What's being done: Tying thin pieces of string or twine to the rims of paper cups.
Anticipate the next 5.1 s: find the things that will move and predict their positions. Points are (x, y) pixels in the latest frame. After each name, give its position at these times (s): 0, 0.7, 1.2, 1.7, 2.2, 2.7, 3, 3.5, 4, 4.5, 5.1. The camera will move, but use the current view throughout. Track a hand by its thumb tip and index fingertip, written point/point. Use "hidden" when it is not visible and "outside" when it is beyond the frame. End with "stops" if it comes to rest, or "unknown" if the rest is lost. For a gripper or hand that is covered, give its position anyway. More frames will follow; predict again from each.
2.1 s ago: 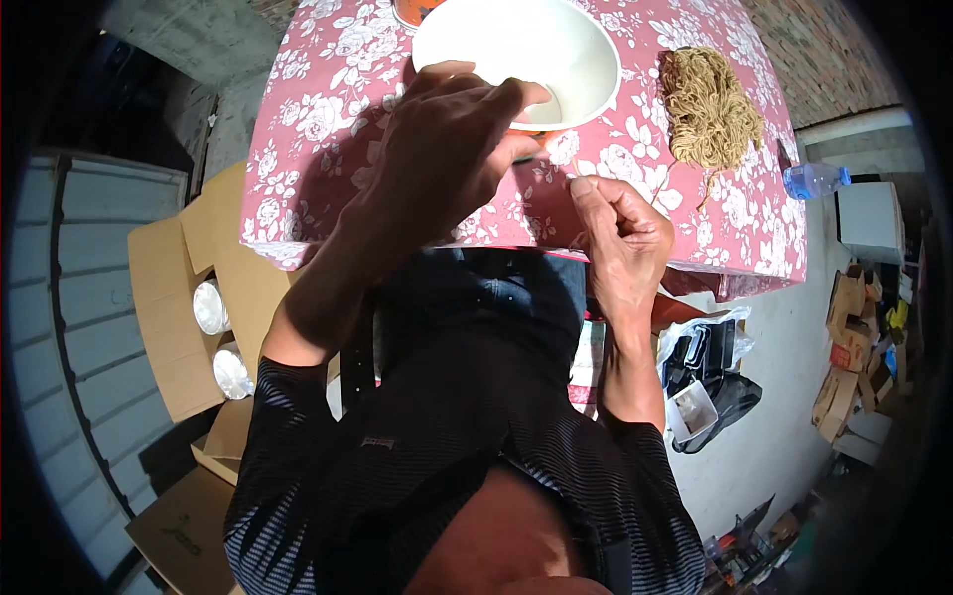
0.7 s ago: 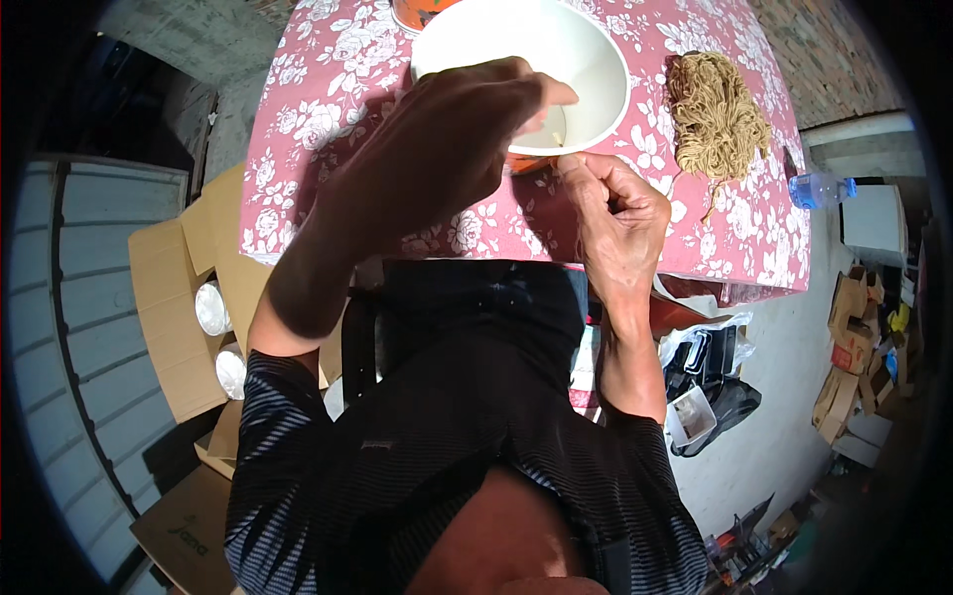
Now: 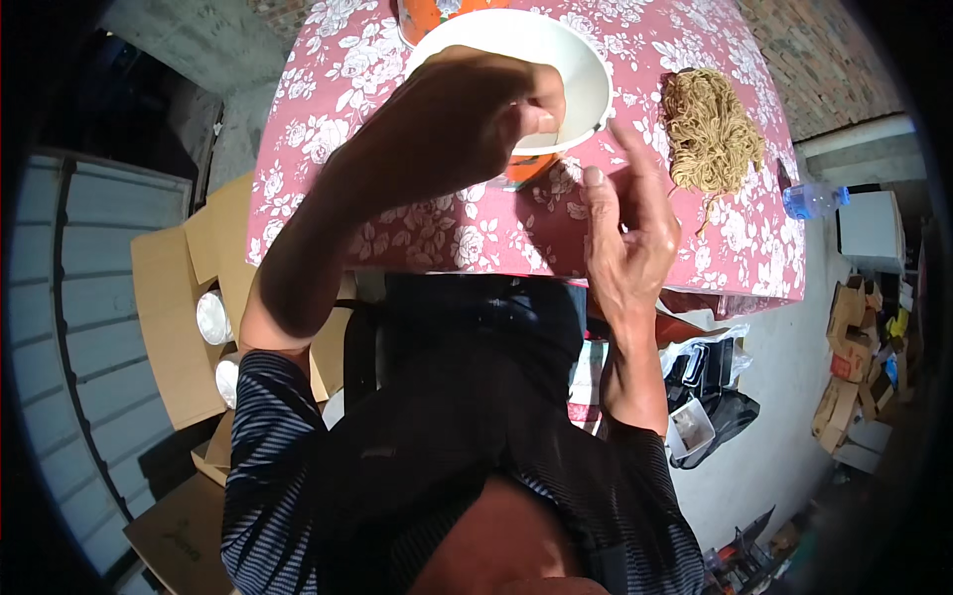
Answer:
orange paper bucket with white interior: (518, 92) (557, 111) (547, 101) (549, 101) (550, 100) (547, 100) (546, 99) (556, 104) (561, 111) stops
thin piece of tan twine: (585, 178) (620, 189) (612, 181) (615, 181) (623, 190) (624, 175) (624, 171) (608, 182) (605, 187) (611, 189) (623, 189)
left hand: (537, 122)/(534, 124) (604, 170)/(593, 167) (606, 166)/(592, 166) (608, 187)/(623, 166) (611, 193)/(614, 177) (602, 180)/(599, 165) (606, 177)/(603, 163) (598, 169)/(593, 161) (593, 171)/(583, 165) (606, 175)/(593, 168) (618, 164)/(612, 155)
right hand: (587, 169)/(596, 133) (656, 188)/(643, 187) (628, 194)/(631, 177) (607, 202)/(602, 209) (638, 192)/(617, 195) (618, 198)/(604, 190) (611, 187)/(613, 173) (609, 190)/(615, 191) (612, 190)/(618, 187) (609, 198)/(621, 190) (631, 197)/(627, 186)

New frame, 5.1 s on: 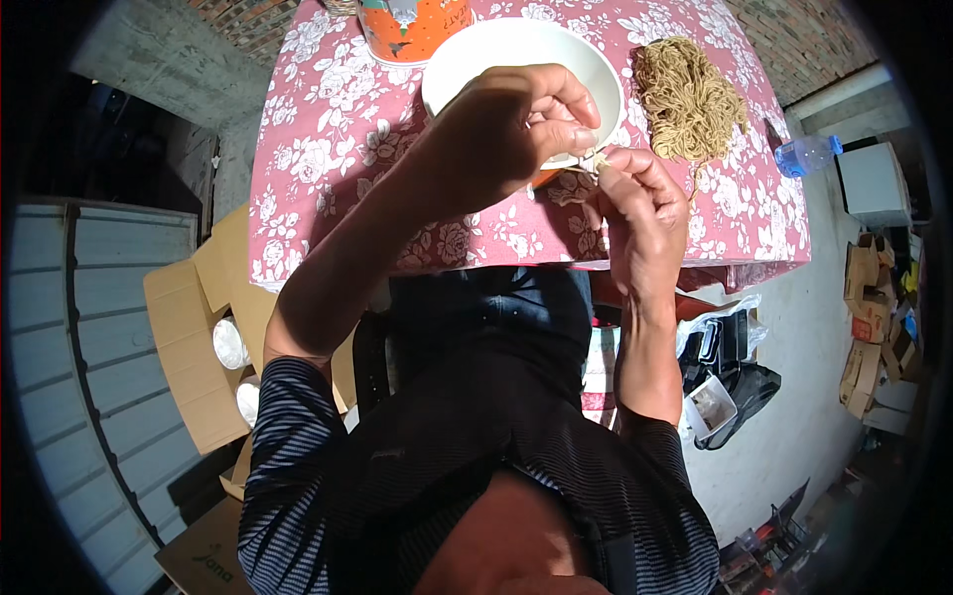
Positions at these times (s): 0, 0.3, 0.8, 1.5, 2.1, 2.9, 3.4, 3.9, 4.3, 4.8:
orange paper bucket with white interior: (526, 95) (528, 92) (550, 97) (579, 120) (564, 112) (568, 102) (559, 101) (557, 99) (557, 103) (549, 95)
thin piece of tan twine: (593, 164) (605, 175) (630, 186) (637, 182) (635, 178) (622, 178) (627, 177) (633, 185) (612, 177) (622, 170)
left hand: (583, 139)/(577, 132) (585, 135)/(582, 127) (594, 158)/(592, 153) (592, 181)/(601, 174) (599, 179)/(593, 179) (610, 187)/(629, 168) (609, 168)/(612, 159) (597, 158)/(599, 155) (597, 156)/(597, 140) (606, 160)/(601, 148)
right hand: (603, 170)/(598, 161) (617, 184)/(602, 189) (647, 170)/(631, 176) (672, 180)/(663, 184) (656, 196)/(657, 181) (622, 202)/(622, 199) (620, 181)/(615, 159) (607, 180)/(607, 170) (617, 184)/(619, 177) (615, 182)/(617, 176)

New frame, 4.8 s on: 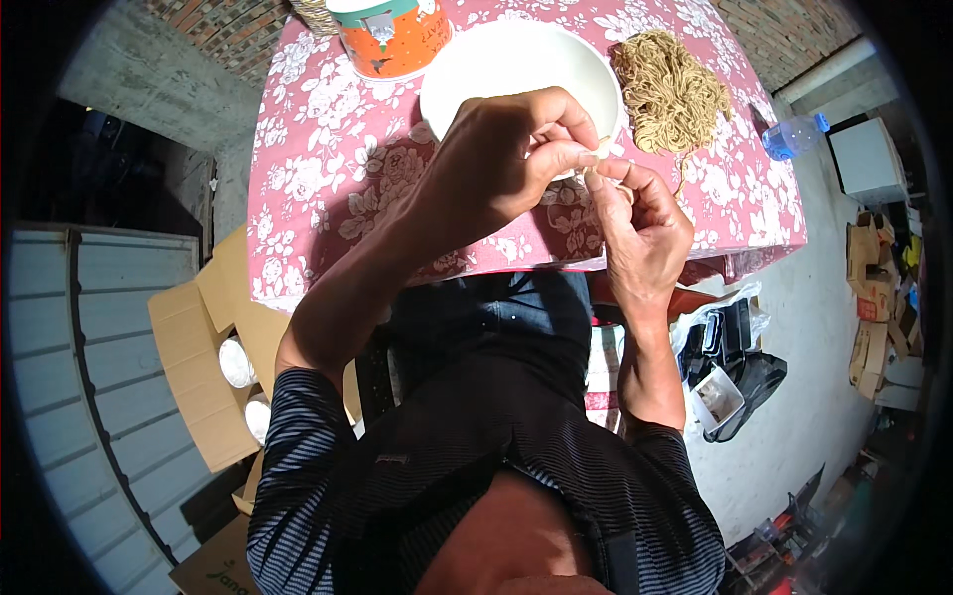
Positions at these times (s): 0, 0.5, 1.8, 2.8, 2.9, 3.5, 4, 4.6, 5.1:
orange paper bucket with white interior: (523, 100) (534, 103) (537, 102) (533, 104) (533, 104) (532, 104) (532, 103) (555, 106) (562, 107)
thin piece of tan twine: (600, 167) (600, 178) (635, 176) (642, 169) (643, 172) (636, 177) (624, 191) (647, 201) (660, 198)
left hand: (582, 157)/(577, 146) (581, 163)/(582, 155) (621, 148)/(620, 119) (625, 157)/(621, 129) (623, 153)/(618, 126) (627, 159)/(622, 131) (608, 129)/(614, 112) (622, 196)/(624, 178) (606, 195)/(618, 169)
right hand: (594, 179)/(596, 173) (600, 183)/(600, 179) (624, 182)/(654, 154) (650, 173)/(655, 162) (647, 177)/(673, 143) (646, 176)/(655, 173) (638, 180)/(625, 190) (669, 197)/(648, 213) (706, 200)/(686, 219)

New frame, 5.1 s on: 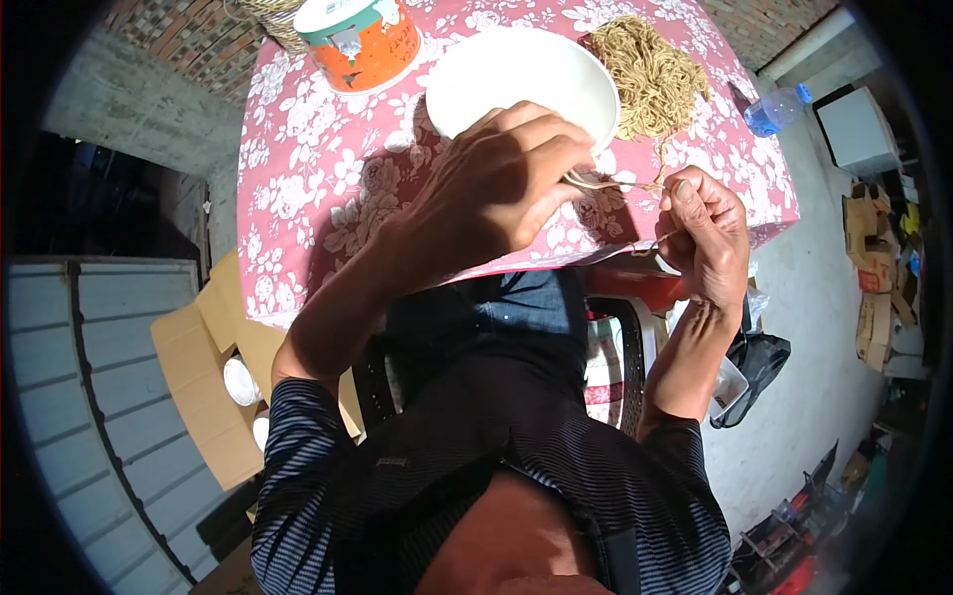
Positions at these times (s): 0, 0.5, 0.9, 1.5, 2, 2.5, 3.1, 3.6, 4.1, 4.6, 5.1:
orange paper bucket with white interior: (523, 103) (522, 103) (509, 108) (513, 116) (528, 122) (509, 139) (510, 148) (498, 139) (486, 120) (478, 114) (481, 110)
thin piece of tan twine: (633, 184) (659, 255) (688, 195) (745, 130) (750, 115) (706, 97) (571, 116) (521, 154) (520, 149) (535, 152) (556, 170)
left hand: (576, 186)/(585, 159) (613, 202)/(626, 190) (540, 189)/(552, 174) (414, 123)/(429, 127) (581, 197)/(605, 163) (478, 152)/(494, 129) (486, 125)/(482, 110) (493, 145)/(481, 115) (499, 161)/(480, 127) (518, 166)/(528, 113) (522, 173)/(535, 134)
right hand: (680, 181)/(663, 203) (703, 190)/(687, 217) (791, 215)/(761, 224) (807, 180)/(804, 132) (790, 152)/(800, 110) (823, 136)/(811, 115) (589, 149)/(564, 153) (535, 165)/(516, 174) (535, 158)/(528, 167) (553, 167)/(553, 178) (552, 171)/(554, 181)

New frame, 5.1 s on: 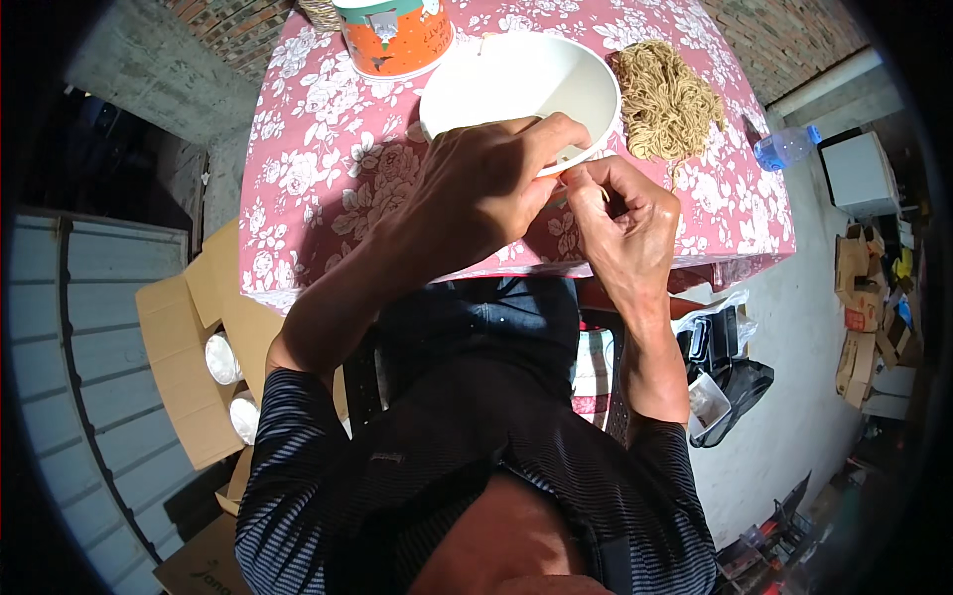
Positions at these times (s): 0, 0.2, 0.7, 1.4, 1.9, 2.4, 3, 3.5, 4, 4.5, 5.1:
orange paper bucket with white interior: (521, 110) (521, 111) (517, 119) (522, 130) (492, 126) (491, 130) (498, 125) (501, 123) (503, 120) (502, 121) (493, 122)
thin piece of tan twine: (584, 178) (588, 181) (573, 172) (610, 168) (544, 168) (569, 143) (567, 136) (573, 117) (579, 136) (576, 137) (558, 184)
left hand: (553, 177)/(570, 141) (546, 185)/(573, 140) (552, 171)/(561, 162) (521, 160)/(522, 158) (527, 145)/(528, 148) (543, 163)/(538, 160) (547, 161)/(541, 176) (555, 153)/(552, 170) (566, 150)/(562, 148) (556, 154)/(551, 152) (564, 166)/(561, 144)
right hand: (580, 179)/(580, 189) (581, 185)/(581, 194) (579, 192)/(581, 200) (649, 153)/(648, 143) (562, 167)/(557, 154) (595, 162)/(603, 153) (602, 137)/(587, 141) (594, 171)/(572, 137) (568, 180)/(569, 152) (581, 167)/(579, 156) (564, 208)/(566, 200)

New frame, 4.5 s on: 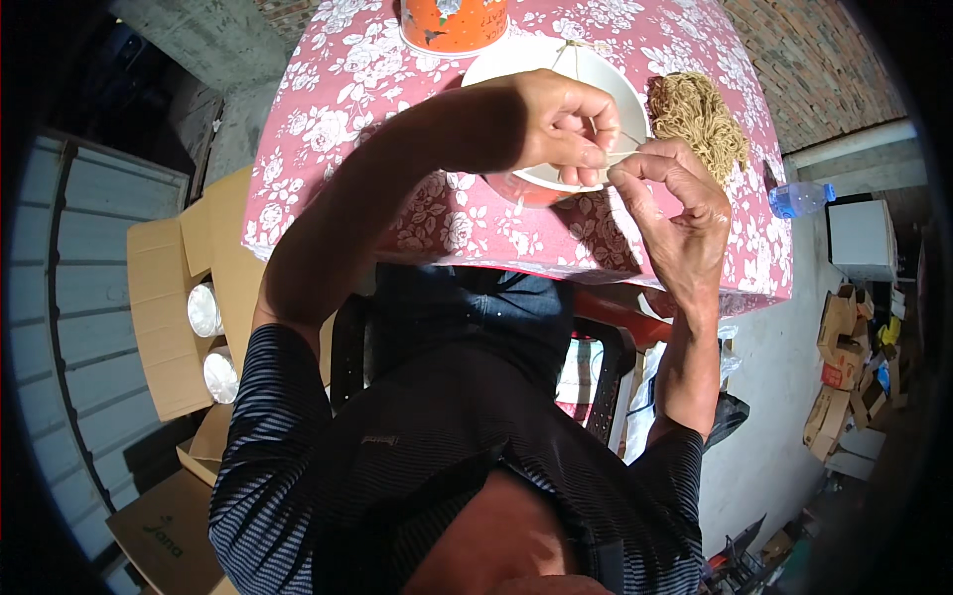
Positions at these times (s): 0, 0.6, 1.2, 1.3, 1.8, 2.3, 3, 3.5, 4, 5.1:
orange paper bucket with white interior: (554, 119) (546, 118) (550, 120) (551, 119) (555, 117) (555, 119) (559, 120) (552, 116) (559, 123) (572, 130)
thin piece of tan twine: (621, 149) (597, 189) (615, 186) (617, 182) (613, 140) (614, 176) (618, 149) (624, 166) (623, 163) (635, 124)
left hand: (600, 161)/(595, 158) (609, 174)/(606, 153) (591, 192)/(608, 162) (595, 198)/(614, 165) (610, 188)/(617, 171) (610, 179)/(601, 169) (597, 181)/(593, 172) (596, 178)/(596, 170) (603, 182)/(602, 147) (614, 206)/(608, 198)
right hand: (619, 178)/(621, 168) (596, 214)/(601, 207) (615, 206)/(610, 206) (617, 201)/(611, 201) (638, 201)/(619, 192) (623, 195)/(618, 182) (614, 198)/(613, 195) (621, 184)/(624, 178) (620, 197)/(623, 190) (645, 194)/(649, 189)

